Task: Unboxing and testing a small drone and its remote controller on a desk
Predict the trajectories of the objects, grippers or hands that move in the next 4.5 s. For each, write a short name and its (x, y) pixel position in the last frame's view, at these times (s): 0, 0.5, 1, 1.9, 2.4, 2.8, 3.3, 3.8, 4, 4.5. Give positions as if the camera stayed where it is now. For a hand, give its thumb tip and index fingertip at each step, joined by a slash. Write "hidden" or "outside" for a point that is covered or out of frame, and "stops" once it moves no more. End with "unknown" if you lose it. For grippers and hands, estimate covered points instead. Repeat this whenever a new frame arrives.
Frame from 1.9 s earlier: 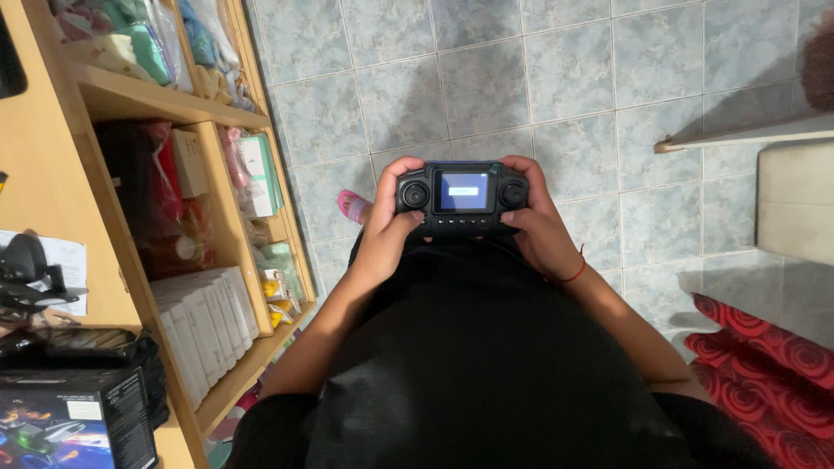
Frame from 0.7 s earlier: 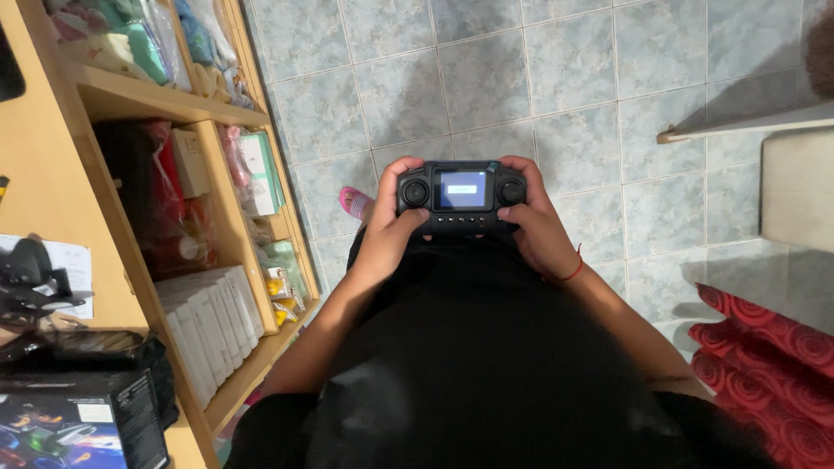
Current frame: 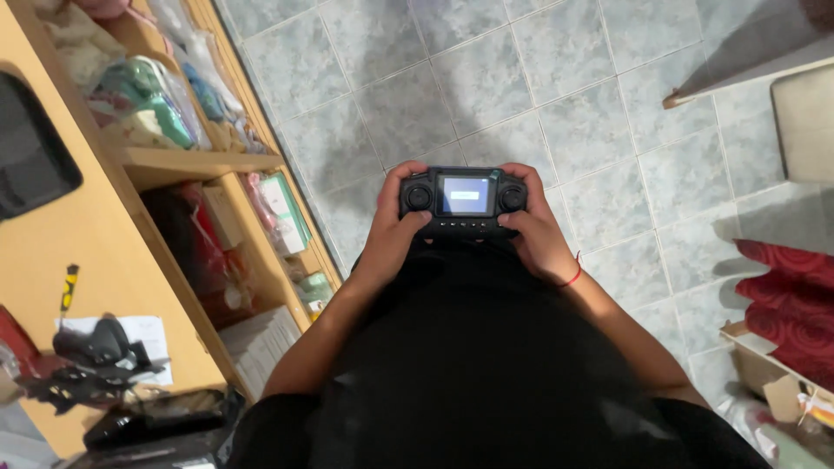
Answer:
black drone remote controller with screen: (463, 201) (423, 196) (391, 192) (387, 180) (387, 177) (380, 181) (377, 185) (380, 189) (398, 190) (391, 189)
left hand: (425, 218)/(422, 168) (386, 208)/(387, 152) (344, 208)/(355, 148) (331, 196)/(348, 138) (334, 191)/(346, 135) (327, 196)/(338, 139) (324, 200)/(336, 143) (347, 209)/(336, 151) (368, 233)/(354, 166) (361, 223)/(348, 161)
right hand: (505, 223)/(501, 170) (458, 220)/(465, 170) (442, 231)/(431, 163) (431, 209)/(429, 145) (431, 210)/(432, 147) (426, 211)/(422, 148) (423, 215)/(419, 151) (405, 205)/(424, 156) (409, 194)/(436, 156) (408, 207)/(434, 148)

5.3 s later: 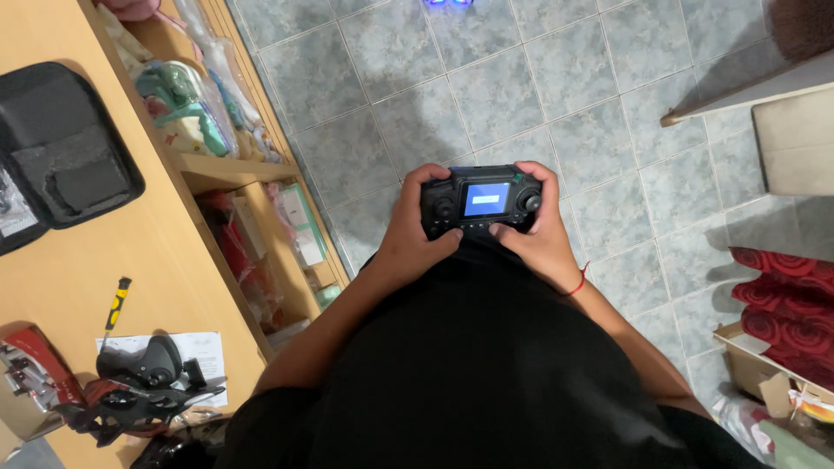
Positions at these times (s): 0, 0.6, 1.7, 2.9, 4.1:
black drone remote controller with screen: (481, 202) (486, 209) (566, 188) (588, 183) (597, 179)
left hand: (456, 235)/(445, 173) (461, 242)/(447, 181) (536, 222)/(525, 164) (555, 203)/(544, 162) (556, 206)/(555, 155)
right hand: (495, 228)/(519, 164) (498, 232)/(523, 173) (579, 213)/(606, 149) (643, 183)/(623, 143) (648, 182)/(630, 139)

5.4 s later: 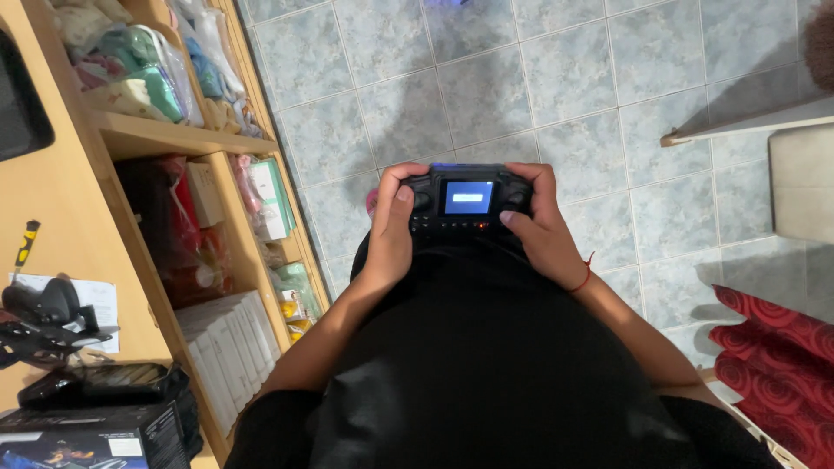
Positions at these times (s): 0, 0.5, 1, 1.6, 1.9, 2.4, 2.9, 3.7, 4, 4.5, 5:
black drone remote controller with screen: (467, 199) (465, 195) (465, 190) (461, 187) (461, 186) (464, 186) (465, 190) (467, 204) (466, 225) (462, 231) (452, 223)
left hand: (407, 188)/(428, 174) (426, 202)/(425, 163) (424, 201)/(423, 160) (415, 182)/(420, 156) (420, 197)/(419, 155) (422, 196)/(422, 158) (426, 193)/(424, 161) (439, 218)/(423, 177) (455, 251)/(433, 194) (453, 254)/(428, 207) (413, 201)/(421, 191)
right hand: (508, 218)/(510, 170) (513, 193)/(507, 162) (511, 190)/(505, 157) (504, 203)/(503, 154) (507, 198)/(504, 152) (510, 192)/(508, 151) (515, 196)/(508, 156) (516, 207)/(511, 174) (493, 246)/(514, 193) (491, 255)/(492, 203) (474, 284)/(500, 183)

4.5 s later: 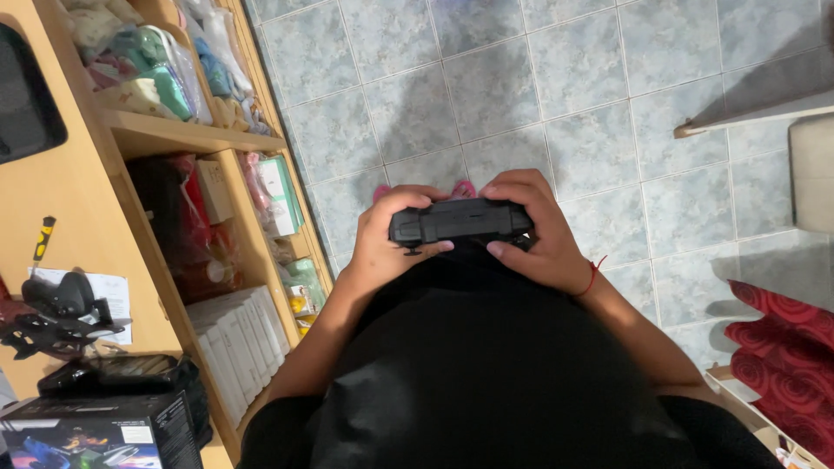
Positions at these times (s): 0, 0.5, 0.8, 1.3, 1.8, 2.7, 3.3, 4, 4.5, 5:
black drone remote controller with screen: (461, 223) (452, 215) (464, 209) (431, 199) (338, 203) (233, 198) (213, 166) (230, 183) (244, 199) (244, 200)
left hand: (453, 246)/(427, 198) (414, 193)/(423, 184) (434, 213)/(426, 181) (391, 193)/(401, 152) (298, 188)/(316, 151) (185, 181)/(201, 143) (149, 126)/(188, 120) (156, 152)/(198, 132) (177, 169)/(217, 150) (184, 168)/(217, 149)
right hand: (490, 246)/(491, 193) (474, 276)/(500, 174) (477, 251)/(504, 172) (437, 245)/(481, 181) (335, 241)/(392, 195) (250, 237)/(290, 191) (228, 209)/(263, 155) (247, 223)/(295, 173) (254, 238)/(310, 194) (256, 238)/(304, 194)

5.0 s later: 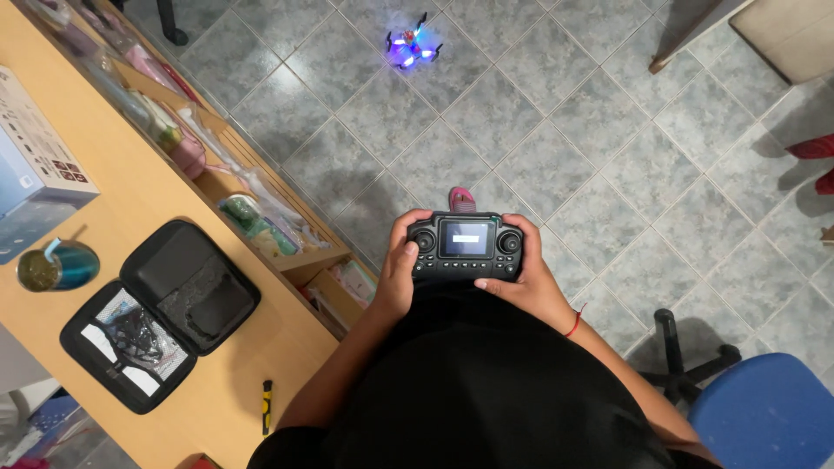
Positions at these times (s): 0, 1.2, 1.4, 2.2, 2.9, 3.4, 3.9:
black drone remote controller with screen: (464, 248) (453, 227) (451, 229) (473, 241) (516, 231) (514, 204) (474, 173)
left hand: (414, 241)/(428, 213) (413, 220)/(419, 199) (416, 227)/(417, 200) (428, 231)/(432, 209) (486, 233)/(475, 205) (488, 205)/(472, 179) (448, 179)/(428, 162)
right hand: (477, 284)/(506, 216) (468, 263)/(491, 196) (463, 264)/(488, 198) (489, 269)/(516, 211) (522, 266)/(551, 205) (520, 238)/(544, 175) (493, 206)/(500, 135)

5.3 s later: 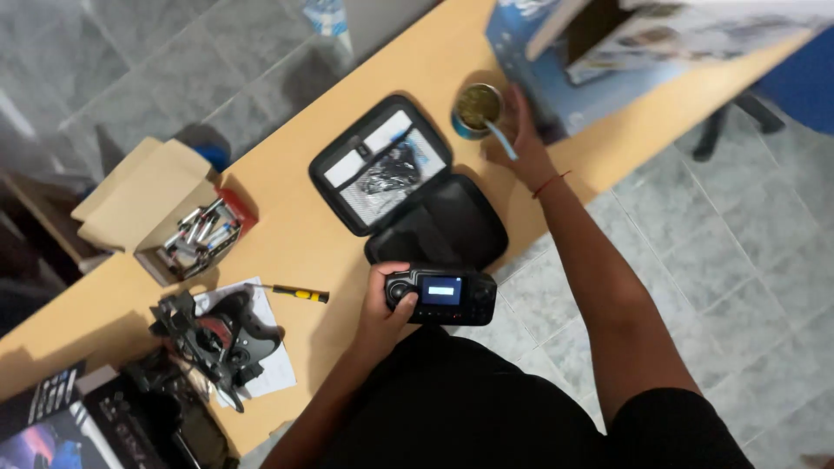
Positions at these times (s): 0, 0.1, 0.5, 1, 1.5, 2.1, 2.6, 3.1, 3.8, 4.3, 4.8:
black drone remote controller with screen: (440, 297) (434, 295) (462, 299) (516, 341) (568, 460) outside (548, 456) (560, 414) (547, 404) (540, 392) (524, 432)
teal metal mate cup with straw: (477, 111) (479, 106) (507, 129) outside outside outside outside outside outside outside outside
left hand: (413, 294)/(405, 267) (408, 295)/(399, 268) (437, 297)/(429, 269) (497, 327)/(507, 298) (570, 441)/(584, 425) (554, 466)/(570, 454) (557, 439)/(571, 426) (567, 396)/(579, 381) (557, 385)/(570, 377) (547, 375)/(558, 360) (531, 416)/(543, 402)
right hand: (481, 154)/(514, 85) (473, 147)/(501, 72) (482, 175)/(505, 115) (599, 436)/(720, 412) outside outside outside outside outside outside outside

